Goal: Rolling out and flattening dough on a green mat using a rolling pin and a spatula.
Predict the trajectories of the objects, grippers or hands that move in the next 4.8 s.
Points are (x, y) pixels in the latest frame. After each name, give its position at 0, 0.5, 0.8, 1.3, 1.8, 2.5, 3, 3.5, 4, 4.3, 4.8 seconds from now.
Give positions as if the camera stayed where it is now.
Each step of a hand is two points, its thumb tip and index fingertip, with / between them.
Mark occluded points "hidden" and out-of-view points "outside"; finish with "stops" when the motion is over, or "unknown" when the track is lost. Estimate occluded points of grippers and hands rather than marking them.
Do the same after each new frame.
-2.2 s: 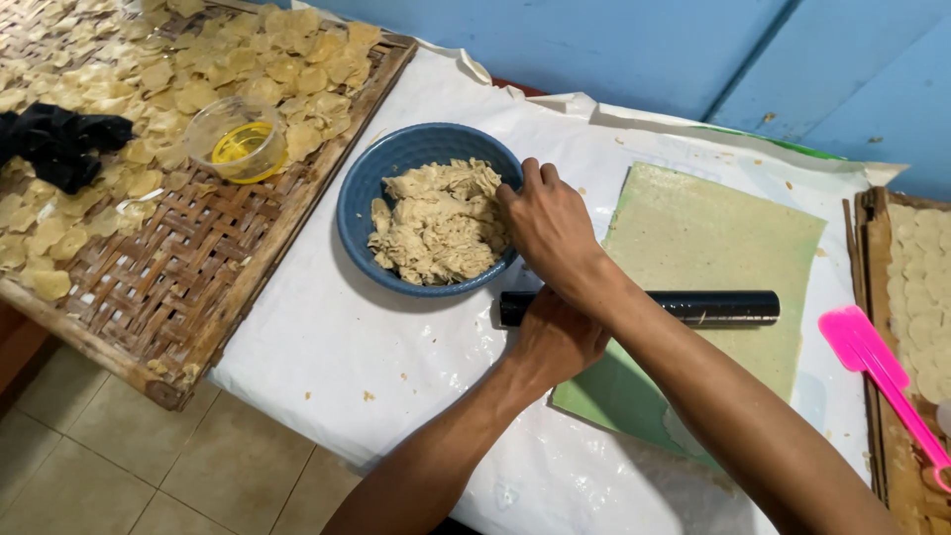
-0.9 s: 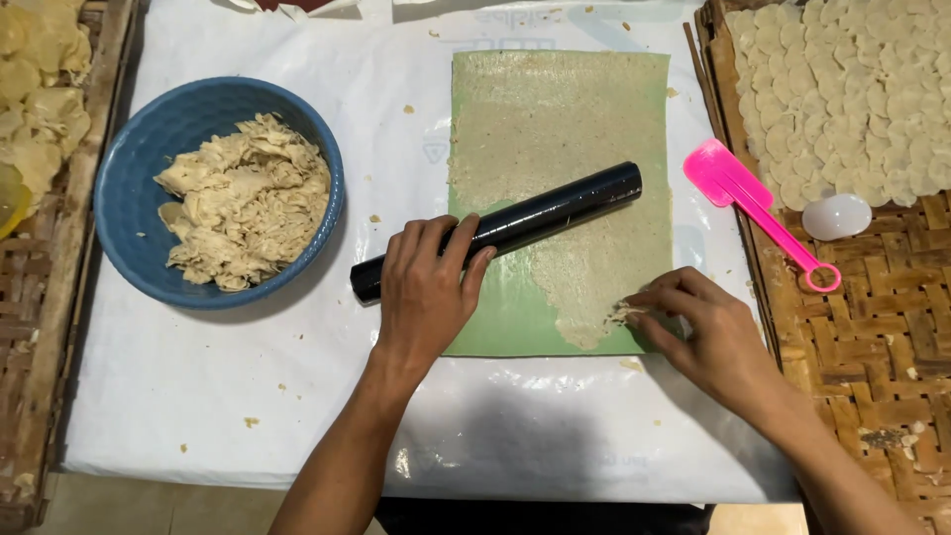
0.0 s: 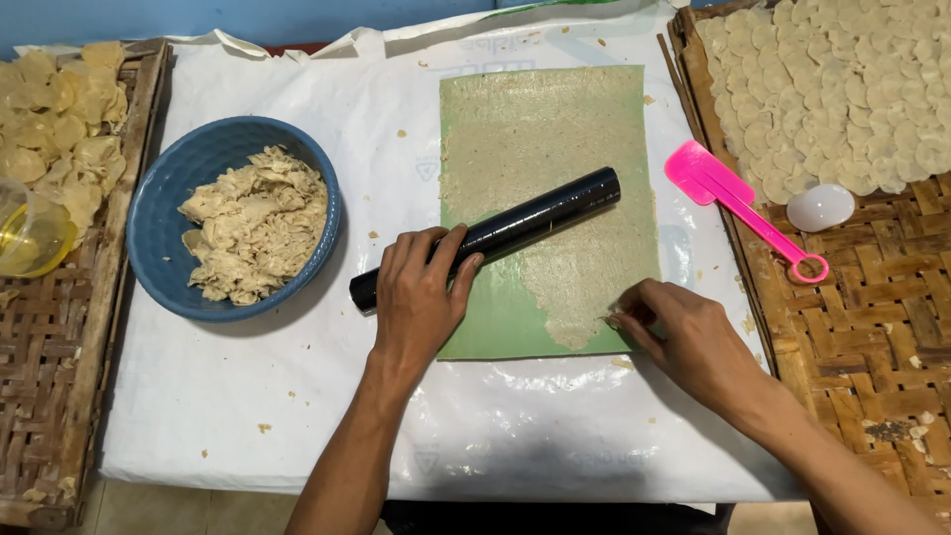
black rolling pin: (486, 238) (485, 238) (485, 239) (485, 240) (487, 242) (560, 314) (559, 292) (563, 297) (564, 302) (561, 303) (559, 294)
small piece of dough: (612, 317) (603, 330) (603, 321) (603, 309) (607, 318) (626, 302) (626, 302) (613, 323) (604, 331) stops
left hand: (478, 254)/(465, 229) (478, 255)/(464, 228) (478, 256)/(464, 229) (478, 256)/(464, 230) (478, 268)/(468, 225) (541, 332)/(544, 289) (566, 296)/(534, 230) (565, 309)/(538, 244) (565, 317)/(540, 254) (547, 321)/(549, 276) (565, 278)/(527, 228)
right hand: (618, 321)/(624, 310) (621, 338)/(607, 320) (619, 323)/(617, 309) (619, 322)/(617, 298) (623, 330)/(612, 309) (630, 302)/(630, 243) (628, 251)/(635, 197) (624, 323)/(623, 314) (614, 352)/(606, 337) (650, 283)/(647, 256) (616, 247)/(625, 203)

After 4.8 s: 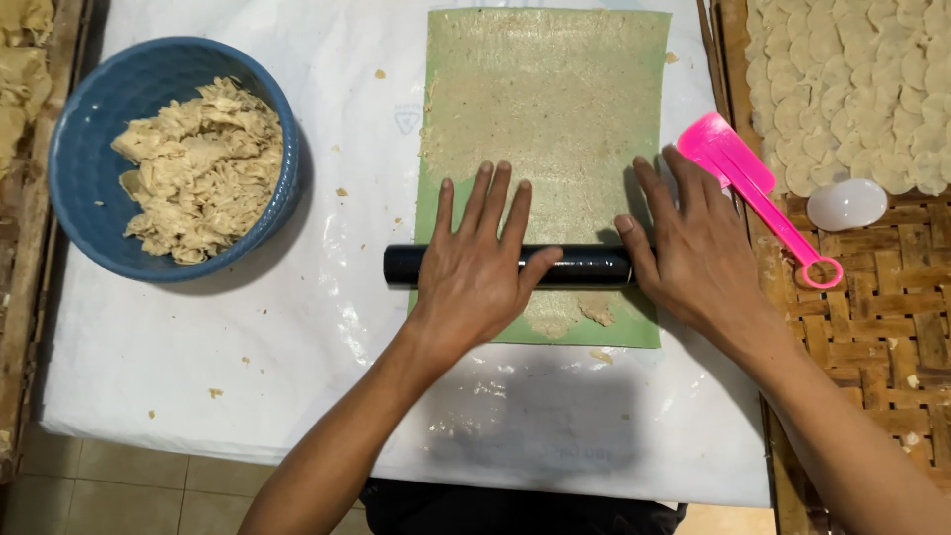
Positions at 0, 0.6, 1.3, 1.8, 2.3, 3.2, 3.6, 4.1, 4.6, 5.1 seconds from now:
black rolling pin: (553, 265) (559, 325) (554, 404) (560, 406) (570, 405) (552, 281) (562, 339) (570, 390) (575, 399) (580, 398)
small piece of dough: (596, 311) (596, 311) (596, 311) (625, 337) (617, 323) (611, 315) (611, 315) (611, 315) (624, 378) (646, 327)
left hand: (561, 249)/(524, 187) (542, 381)/(526, 315) (529, 422)/(513, 384) (533, 421)/(517, 383) (530, 424)/(550, 378) (550, 267)/(511, 207) (549, 391)/(528, 332) (545, 417)/(518, 369) (542, 422)/(529, 383) (551, 422)/(534, 379)
right hand: (622, 216)/(640, 165) (638, 358)/(656, 291) (641, 404)/(629, 361) (645, 342)/(640, 314) (647, 337)/(617, 294) (627, 220)/(634, 164) (645, 351)/(659, 279) (675, 396)/(671, 351) (646, 390)/(651, 348) (652, 329)/(639, 297)

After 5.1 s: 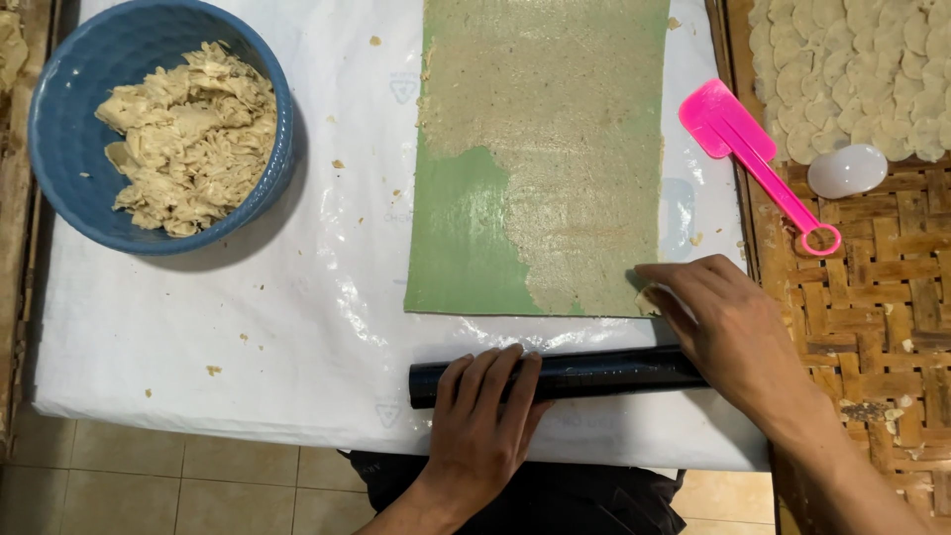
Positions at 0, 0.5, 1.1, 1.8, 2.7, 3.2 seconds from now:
black rolling pin: (580, 374) (566, 336) (561, 262) (573, 318) (584, 371) (580, 384)
small piece of dough: (648, 302) (643, 295) (643, 295) (643, 295) (643, 295) (650, 366)
left hand: (549, 398)/(533, 356) (558, 355)/(564, 312) (568, 232)/(530, 168) (589, 358)/(555, 281) (558, 397)/(537, 354) (559, 404)/(545, 368)
right hand: (653, 303)/(640, 272) (703, 299)/(698, 270) (659, 194)/(670, 134) (673, 310)/(689, 236) (713, 380)/(722, 334) (666, 380)/(673, 337)

